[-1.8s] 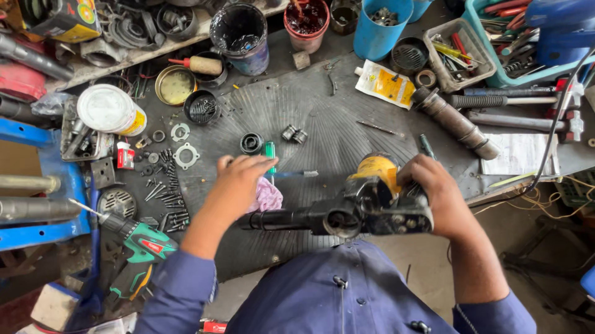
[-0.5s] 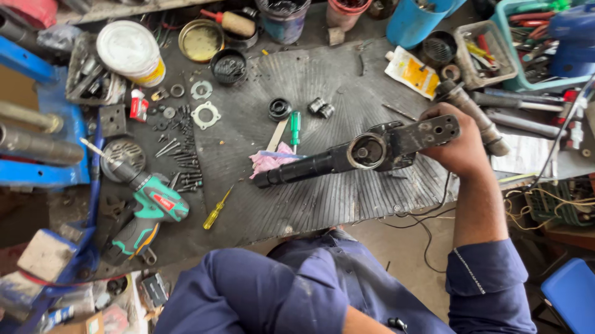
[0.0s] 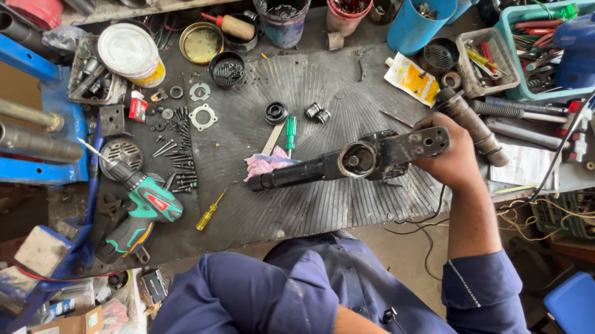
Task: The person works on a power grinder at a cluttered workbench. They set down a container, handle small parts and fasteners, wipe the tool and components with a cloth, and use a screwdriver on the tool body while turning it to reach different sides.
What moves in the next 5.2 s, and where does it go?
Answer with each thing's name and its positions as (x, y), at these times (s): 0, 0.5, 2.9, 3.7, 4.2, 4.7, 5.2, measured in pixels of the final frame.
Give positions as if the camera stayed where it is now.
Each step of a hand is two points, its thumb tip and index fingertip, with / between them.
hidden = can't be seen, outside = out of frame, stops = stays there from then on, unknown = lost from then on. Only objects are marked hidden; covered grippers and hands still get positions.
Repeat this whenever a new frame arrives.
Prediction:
blue toothbrush: (277, 160) (277, 160) (277, 160) (290, 157) (293, 134) (194, 49) (205, 64)
right hand: (408, 151)/(419, 134) (405, 154)/(416, 135) (408, 158)/(416, 139) (409, 167)/(416, 146) (410, 164)/(418, 143) stops

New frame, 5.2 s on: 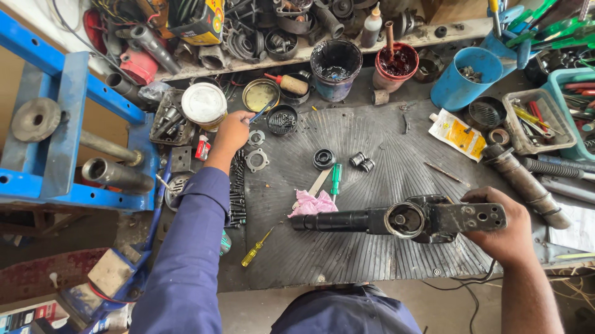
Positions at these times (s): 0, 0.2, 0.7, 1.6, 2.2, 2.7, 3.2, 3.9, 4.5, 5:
black and yellow power tool: (428, 220) (425, 216) (415, 196) (418, 194) (419, 190) (417, 188) (424, 198) (431, 190) (412, 194) (415, 197)
blue toothbrush: (259, 113) (251, 111) (305, 138) (466, 217) (461, 217) (457, 223) (453, 228) (429, 203) (416, 216) (435, 226)
left hand: (251, 111)/(256, 105) (240, 111)/(243, 102) (326, 219)/(327, 211) (436, 238)/(430, 234) (442, 233)/(430, 237) (433, 231)/(427, 226) (430, 264)/(427, 230) (430, 225)/(421, 213) (412, 251)/(403, 238) (421, 262)/(416, 228)
right hand: (461, 221)/(467, 202) (458, 219)/(466, 200) (445, 198)/(460, 175) (450, 194)/(457, 172) (449, 190)/(456, 167) (447, 185)/(457, 164) (453, 199)/(461, 175) (455, 194)/(455, 172) (440, 191)/(451, 170) (445, 195)/(454, 173)

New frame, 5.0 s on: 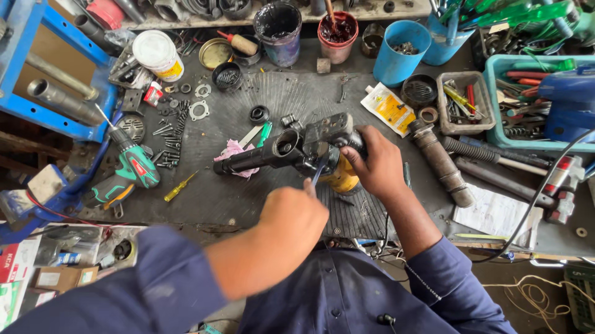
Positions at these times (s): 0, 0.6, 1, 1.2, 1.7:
blue toothbrush: (317, 174) (281, 163) (284, 169) (288, 170) (295, 175)
left hand: (302, 209)/(306, 178) (264, 176)/(259, 174) (271, 176)/(267, 179) (275, 182)/(276, 186) (281, 184)/(272, 195)
right hand: (340, 151)/(356, 133) (343, 146)/(358, 126) (344, 143)/(357, 123) (345, 140)/(359, 123) (346, 135)/(360, 125)

